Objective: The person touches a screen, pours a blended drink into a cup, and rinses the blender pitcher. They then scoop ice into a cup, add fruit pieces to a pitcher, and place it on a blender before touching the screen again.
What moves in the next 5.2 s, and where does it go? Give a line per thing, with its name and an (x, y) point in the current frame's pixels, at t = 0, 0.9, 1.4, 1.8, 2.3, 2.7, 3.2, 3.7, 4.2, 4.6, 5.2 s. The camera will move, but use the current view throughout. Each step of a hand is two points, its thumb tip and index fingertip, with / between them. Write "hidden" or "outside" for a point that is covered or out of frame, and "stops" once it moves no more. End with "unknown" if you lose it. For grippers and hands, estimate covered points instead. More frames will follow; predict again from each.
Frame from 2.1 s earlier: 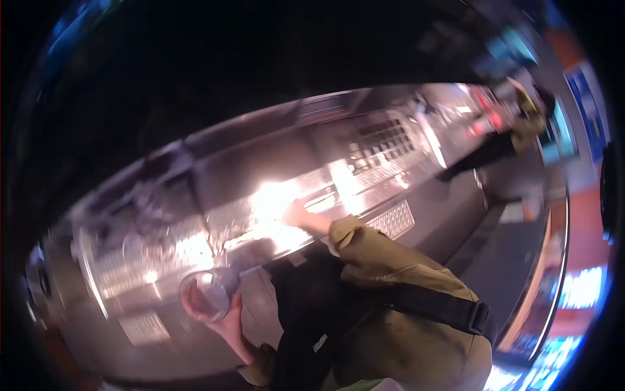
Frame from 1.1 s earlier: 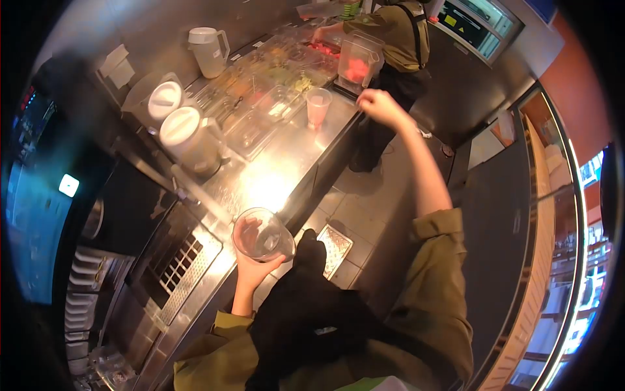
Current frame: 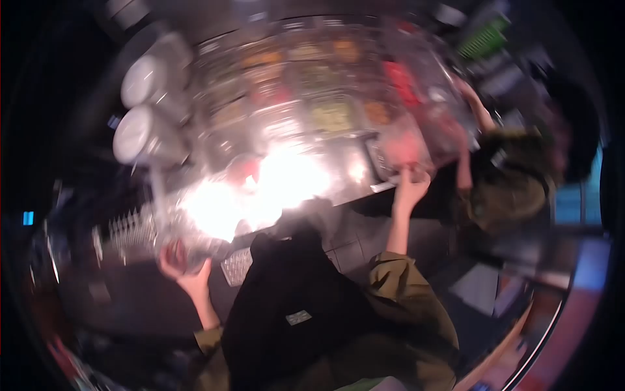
clear plastic shaker cup: (186, 254) (169, 237) (162, 228) stops
square blender pitcher with red fruit: (402, 147) (163, 278) (98, 205) (100, 194) stops
left hand: (206, 259)/(163, 247) (132, 243)/(121, 225) (85, 290)/(82, 287) (97, 298)/(94, 293) (98, 298)/(96, 294) (102, 300)/(100, 296) (106, 298)/(104, 294) (108, 295)/(106, 291) stops
right hand: (409, 168)/(424, 172) (189, 326)/(193, 309) (104, 223)/(105, 222) (106, 212)/(107, 202) unknown

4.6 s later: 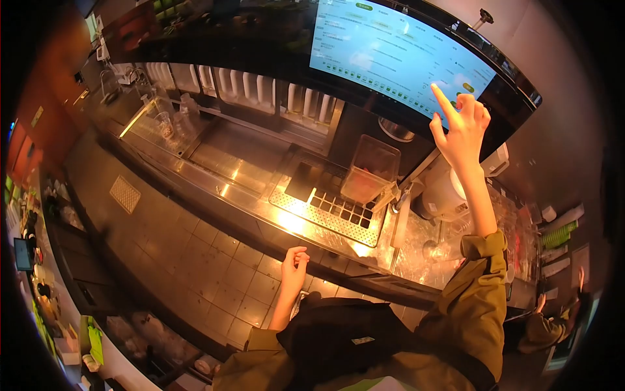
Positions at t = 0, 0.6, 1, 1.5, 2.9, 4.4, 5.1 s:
clear plastic shaker cup: (438, 251) (438, 251) (438, 251) (438, 251) (464, 247) (473, 245) (471, 234)
long clear container lid: hidden hidden hidden hidden hidden (512, 236) (535, 246)
left hand: (305, 257)/(305, 249) (306, 255)/(306, 249) (315, 246)/(315, 240) (391, 213)/(381, 200) (479, 256)/(478, 241) (488, 248)/(482, 233) (486, 242)/(483, 227)
right hand: (438, 116)/(435, 89) (446, 132)/(448, 107) (458, 143)/(463, 120) (417, 276)/(416, 270) (530, 249)/(529, 246) (511, 238)/(510, 234) (537, 242)/(536, 240)

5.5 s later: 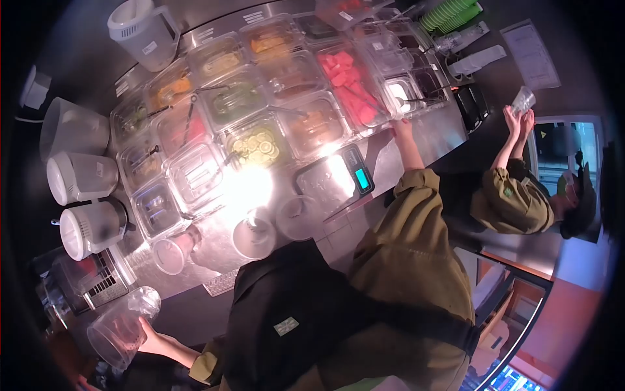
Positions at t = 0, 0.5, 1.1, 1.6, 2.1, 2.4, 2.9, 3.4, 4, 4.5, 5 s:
clear plastic shaker cup: (123, 326) (142, 330) (154, 335) (139, 328) (132, 311) (133, 311) (136, 317) (145, 262) (176, 221) (154, 232) (146, 316)
metal tongs: (364, 101) (375, 109) (395, 125) (328, 128) (271, 134) (263, 116) (260, 138) (274, 140) (258, 133) (188, 130) (244, 173)
long clear container lid: (359, 86) (362, 84) (344, 82) stops
left hand: (138, 314)/(114, 327) (160, 322)/(135, 333) (168, 325)/(140, 339) (147, 315)/(117, 324) (143, 296)/(108, 303) (143, 295)/(109, 300) (149, 295)/(108, 299) (175, 257)/(112, 256) (177, 242)/(128, 232) (180, 242)/(122, 237) (162, 298)/(122, 311)
right hand: (391, 121)/(398, 118) (385, 118)/(388, 115) (429, 139)/(426, 130) (264, 150)/(268, 142) (280, 141)/(284, 131) (278, 139)/(280, 134) (285, 140)/(280, 135) (292, 145)/(288, 140) (292, 138)/(291, 127) (257, 150)/(240, 121) (290, 111)/(291, 106)

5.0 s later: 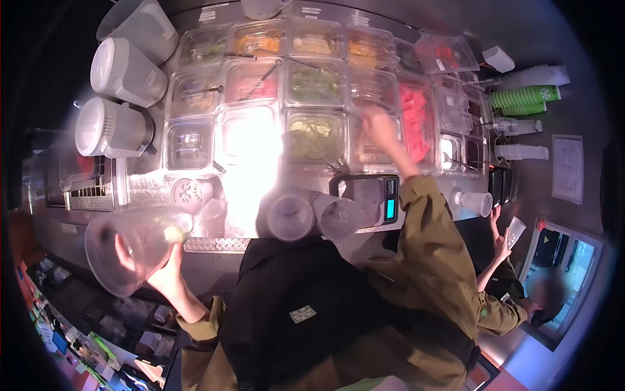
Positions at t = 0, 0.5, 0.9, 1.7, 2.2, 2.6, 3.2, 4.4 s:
clear plastic shaker cup: (137, 247) (127, 288) (134, 229) (125, 212) (129, 208) (98, 225) hidden hidden
long white muddler: (121, 183) hidden hidden (100, 173) (89, 256) (119, 212) (110, 222) (123, 217)
left hand: (173, 239)/(119, 234) (153, 281)/(113, 285) (151, 238)/(129, 223) (131, 230)/(117, 200) (137, 230)/(118, 196) (110, 234)/(97, 217) (103, 226)/(93, 215) (108, 224)/(100, 209)
right hand: (365, 121)/(366, 117) (348, 227)/(338, 215) (129, 252)/(124, 249) (83, 202)/(77, 202) unknown

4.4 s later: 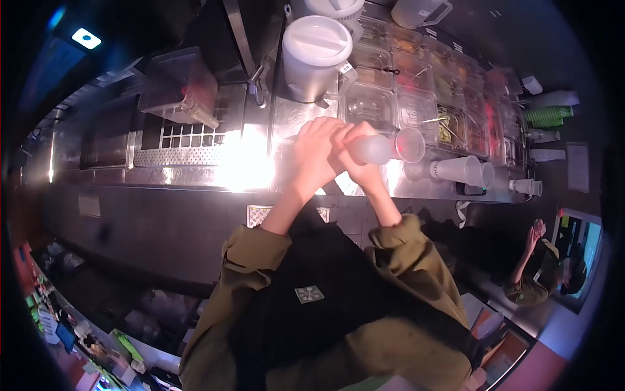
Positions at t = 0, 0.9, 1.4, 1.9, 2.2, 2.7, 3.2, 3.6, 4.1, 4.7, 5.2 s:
clear plastic shaker cup: hidden hidden hidden (341, 140) (342, 142) (323, 139) (239, 181) (157, 267) (112, 267) (57, 253) (41, 244)
square blender pitcher with red fruit: (180, 88) (180, 88) (180, 88) (180, 88) (180, 88) (180, 88) (180, 88) (180, 88) (188, 85) (64, 187) (44, 168)
long white muddler: (363, 150) (367, 129) (368, 134) (404, 129) (377, 137) (510, 198) (245, 140) (261, 121) (258, 132) stops
left hand: (353, 151)/(347, 131) (351, 144)/(345, 125) (349, 151)/(343, 128) (350, 150)/(343, 127) (351, 150)/(344, 125) (340, 171)/(314, 115) (261, 198)/(223, 175) (176, 262)/(145, 265) (121, 268)/(107, 267) (61, 252)/(53, 251) (44, 245)/(39, 244)
right hand: (344, 147)/(355, 145) (341, 136)/(355, 131) (350, 132)/(363, 127) (406, 139)/(415, 137) (372, 135)/(384, 133) (577, 265)/(587, 244) (242, 172)/(242, 160) (261, 147)/(250, 141) (206, 104)/(220, 94) (62, 192)/(63, 180) (44, 176)/(46, 173)

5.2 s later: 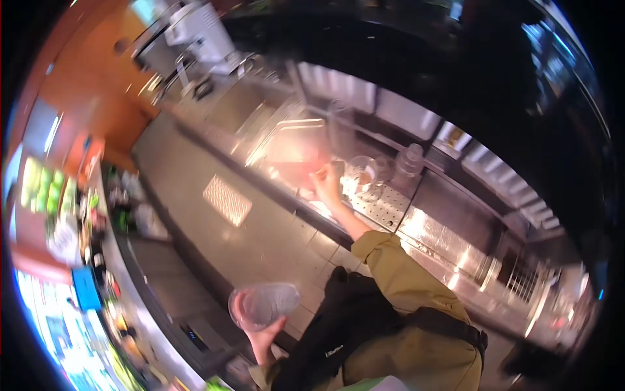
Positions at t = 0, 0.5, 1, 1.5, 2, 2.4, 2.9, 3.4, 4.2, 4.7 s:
clear plastic shaker cup: (264, 304) (401, 263) (546, 281) (561, 275) (564, 268) (564, 267) (563, 268) (555, 264) (547, 270) (547, 270)
left hand: (286, 318)/(241, 292) (422, 302)/(424, 244) (553, 300)/(553, 279) (575, 284)/(573, 266) (577, 277)/(576, 257) (575, 276)/(578, 252) (574, 276)/(577, 253) (557, 282)/(561, 259) (483, 273)/(480, 264) (386, 203)/(381, 195)
right hand: (310, 174)/(318, 173) (423, 248)/(416, 241) (569, 326)/(569, 322) unknown

